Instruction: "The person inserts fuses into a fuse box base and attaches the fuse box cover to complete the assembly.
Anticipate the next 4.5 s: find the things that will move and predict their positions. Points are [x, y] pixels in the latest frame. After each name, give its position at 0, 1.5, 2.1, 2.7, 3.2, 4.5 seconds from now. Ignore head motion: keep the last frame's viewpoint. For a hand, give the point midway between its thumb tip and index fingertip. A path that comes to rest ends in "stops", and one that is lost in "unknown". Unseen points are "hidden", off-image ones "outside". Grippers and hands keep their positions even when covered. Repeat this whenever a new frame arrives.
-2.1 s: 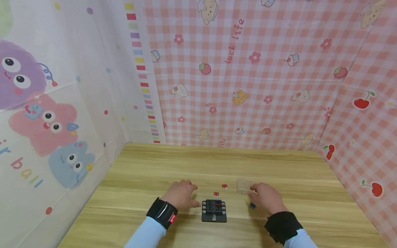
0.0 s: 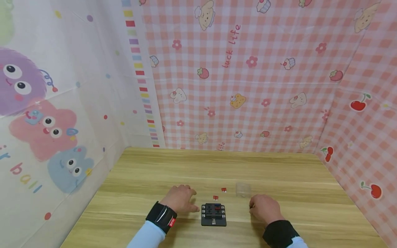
blue blade fuse: [251, 207] [251, 208] [250, 207] [250, 206] [246, 203] [236, 201]
right hand: [248, 205] [249, 206] [248, 205] [247, 203] [243, 201] [233, 199]

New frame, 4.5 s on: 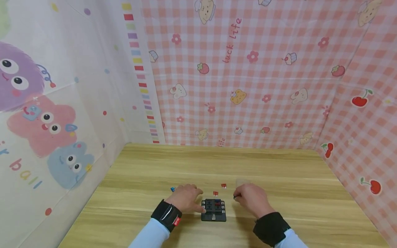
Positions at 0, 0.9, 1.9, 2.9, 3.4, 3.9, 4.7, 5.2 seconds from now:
blue blade fuse: [236, 197] [227, 198] [221, 201] [218, 205] [217, 206] [217, 206] [217, 207] hidden
right hand: [233, 195] [224, 196] [218, 199] [217, 202] [216, 203] stops

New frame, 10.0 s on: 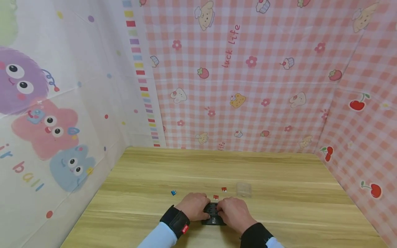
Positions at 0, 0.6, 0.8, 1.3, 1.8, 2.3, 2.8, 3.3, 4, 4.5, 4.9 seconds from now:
left hand: [207, 207] [207, 201] [206, 198] [202, 192] [198, 186] [198, 188] stops
right hand: [216, 209] [219, 203] [222, 200] [229, 190] [226, 184] [225, 185] [223, 186] stops

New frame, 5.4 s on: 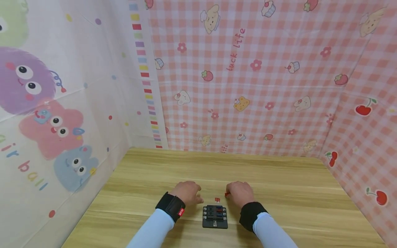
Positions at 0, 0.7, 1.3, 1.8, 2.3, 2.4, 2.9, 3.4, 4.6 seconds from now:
red blade fuse: [227, 194] [225, 193] [221, 193] [214, 193] [209, 192] stops
left hand: [200, 193] [202, 192] [205, 191] [207, 190] [208, 191] [208, 191] [207, 190] stops
right hand: [225, 192] [223, 191] [219, 192] [214, 191] [208, 190] [208, 190] [209, 189] [209, 188] [218, 195]

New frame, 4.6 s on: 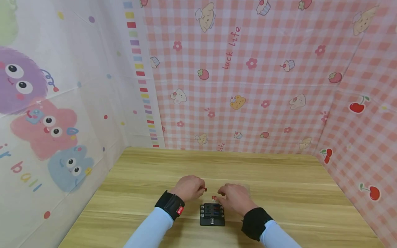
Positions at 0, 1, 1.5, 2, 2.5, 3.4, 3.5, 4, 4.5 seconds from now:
red blade fuse: [205, 189] [206, 194] [207, 194] [208, 197] [208, 200] [209, 203] stops
left hand: [202, 188] [204, 192] [204, 193] [206, 195] [206, 197] [207, 201] stops
right hand: [215, 194] [217, 207] stops

